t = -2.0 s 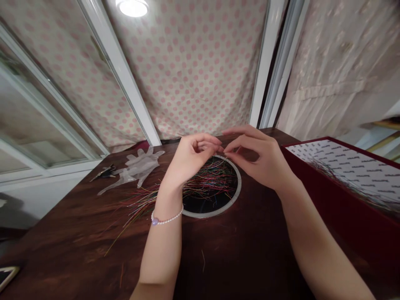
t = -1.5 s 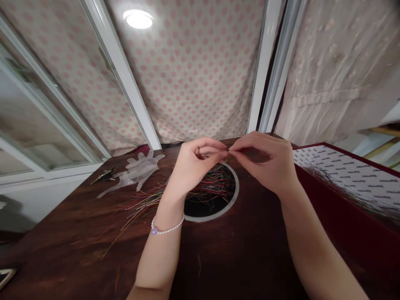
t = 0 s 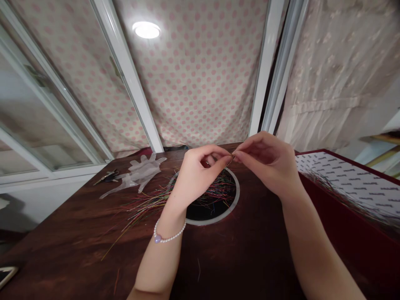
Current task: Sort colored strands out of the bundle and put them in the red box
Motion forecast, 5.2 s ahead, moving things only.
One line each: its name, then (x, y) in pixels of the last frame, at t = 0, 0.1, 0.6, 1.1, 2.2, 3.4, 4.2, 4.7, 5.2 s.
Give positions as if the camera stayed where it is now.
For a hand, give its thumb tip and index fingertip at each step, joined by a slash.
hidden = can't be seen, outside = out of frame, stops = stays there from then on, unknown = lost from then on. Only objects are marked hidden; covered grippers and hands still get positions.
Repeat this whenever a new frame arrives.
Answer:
right hand: (238, 156)/(241, 152) (237, 155)/(241, 152) (238, 158)/(233, 163) (238, 157)/(238, 157) (238, 158)/(228, 150) (242, 155)/(236, 158) (245, 155)/(243, 162) (242, 152)/(236, 157) (241, 155)/(235, 155)

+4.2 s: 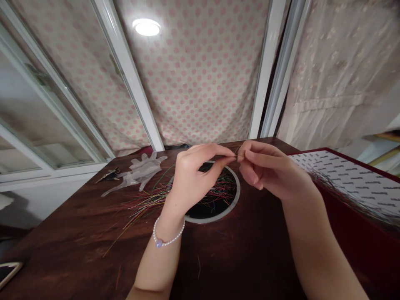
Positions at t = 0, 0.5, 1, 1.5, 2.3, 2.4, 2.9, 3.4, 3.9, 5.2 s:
thin twisted colored strands: (236, 157) (232, 154) (233, 152) (236, 155) (237, 162) (237, 163) (233, 156) (210, 155) (200, 148) (326, 181)
left hand: (232, 156)/(236, 160) (226, 153)/(230, 156) (227, 152)/(227, 156) (227, 157)/(234, 161) (227, 162)/(233, 166) (227, 162)/(233, 167) (224, 155)/(226, 159) (213, 139)/(209, 145) (194, 135)/(195, 139) (159, 144)/(147, 115)
right hand: (245, 153)/(242, 161) (242, 151)/(235, 156) (241, 154)/(235, 154) (244, 157)/(242, 164) (247, 173)/(251, 176) (248, 174)/(253, 177) (241, 147)/(238, 154) (212, 163)/(210, 170) (213, 162)/(201, 157) (341, 172)/(339, 176)

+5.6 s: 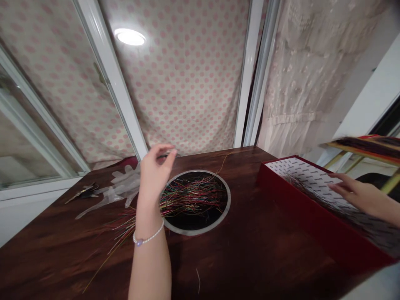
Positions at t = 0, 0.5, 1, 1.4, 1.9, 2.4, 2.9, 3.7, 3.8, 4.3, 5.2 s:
thin green strand: hidden hidden hidden (215, 187) (216, 180) (221, 160) (229, 160) (235, 157) (238, 154) (266, 140) (227, 210)
thin red strand: hidden hidden hidden hidden hidden hidden hidden hidden hidden (200, 183) (215, 241)
left hand: (177, 154)/(175, 150) (197, 185)/(196, 183) (199, 189)/(198, 186) (200, 188)/(199, 185) (202, 183)/(201, 181) (214, 167)/(215, 154) (228, 165)/(234, 159) (218, 163)/(221, 162) (214, 163)/(217, 162) (197, 175)/(194, 175) (236, 175)/(241, 178)
right hand: (333, 186)/(331, 181) (284, 175)/(282, 159) (222, 183)/(224, 183) (222, 191)/(224, 191) (228, 177)/(229, 179) (240, 159)/(236, 160) (239, 162)/(232, 163) (256, 154)/(252, 156) (262, 152)/(259, 153) (292, 142)/(291, 140) (247, 166)/(243, 169)

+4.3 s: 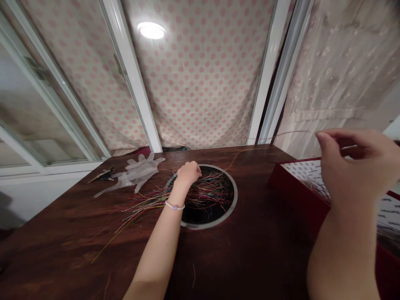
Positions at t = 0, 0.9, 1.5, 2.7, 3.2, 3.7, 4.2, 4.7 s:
thin green strand: (284, 133) (227, 209) (231, 201) (239, 163) (244, 163) (247, 164) (243, 160) (243, 159)
thin red strand: (205, 178) (208, 242) (219, 236) (235, 166) (242, 164) (246, 164) (242, 161) (241, 160)
left hand: (203, 169)/(200, 168) (241, 171)/(247, 175) (243, 179)/(247, 183) (231, 166)/(236, 164) (231, 162)/(240, 162) (239, 163)/(246, 162) (238, 161)/(243, 162) (236, 163)/(242, 162)
right hand: (321, 137)/(319, 134) (256, 161)/(250, 165) (256, 167)/(247, 173) (250, 169)/(245, 168) (249, 169)/(249, 170) (256, 171)/(254, 170) (251, 163)/(248, 164) (251, 160)/(247, 163)

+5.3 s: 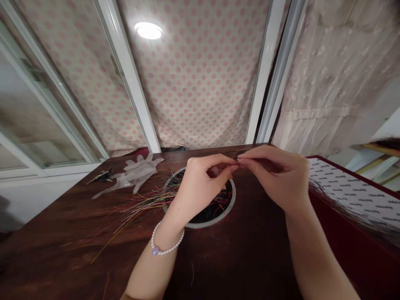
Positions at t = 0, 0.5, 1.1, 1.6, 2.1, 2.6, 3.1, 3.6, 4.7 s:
thin green strand: (238, 162) (238, 164) (240, 162) (239, 162) (234, 161) (232, 163) (231, 164) (245, 169) (232, 162)
thin red strand: (238, 163) (239, 165) (239, 163) (239, 163) (232, 162) (231, 164) (231, 164) (244, 170) (230, 164)
left hand: (235, 168)/(241, 167) (237, 170)/(243, 170) (235, 169)/(240, 167) (233, 166)/(239, 166) (232, 163)/(234, 166) (232, 167)/(233, 170) (228, 168)/(232, 171) (236, 169)/(242, 171) (228, 164)/(231, 169)
right hand: (243, 159)/(241, 161) (243, 161)/(243, 161) (244, 159)/(245, 160) (241, 159)/(242, 161) (241, 164)/(236, 162) (244, 165)/(232, 160) (241, 166)/(236, 169) (248, 172)/(253, 179) (245, 168)/(236, 166)

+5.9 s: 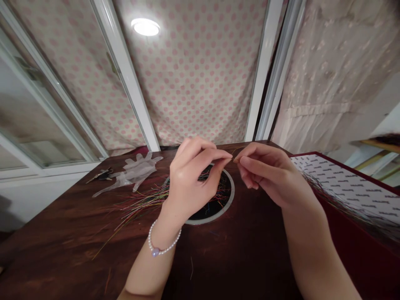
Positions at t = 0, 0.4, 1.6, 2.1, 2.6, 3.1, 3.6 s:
left hand: (225, 157)/(231, 158) (224, 157)/(229, 158) (224, 157)/(233, 155) (222, 158)/(236, 155) (223, 159)/(236, 155) (226, 158)/(233, 154) (228, 166)/(237, 164)
right hand: (241, 159)/(239, 165) (243, 157)/(241, 154) (241, 159)/(242, 165) (243, 158)/(243, 164) (246, 154)/(244, 161) (248, 159)/(240, 155) (247, 166)/(235, 167)

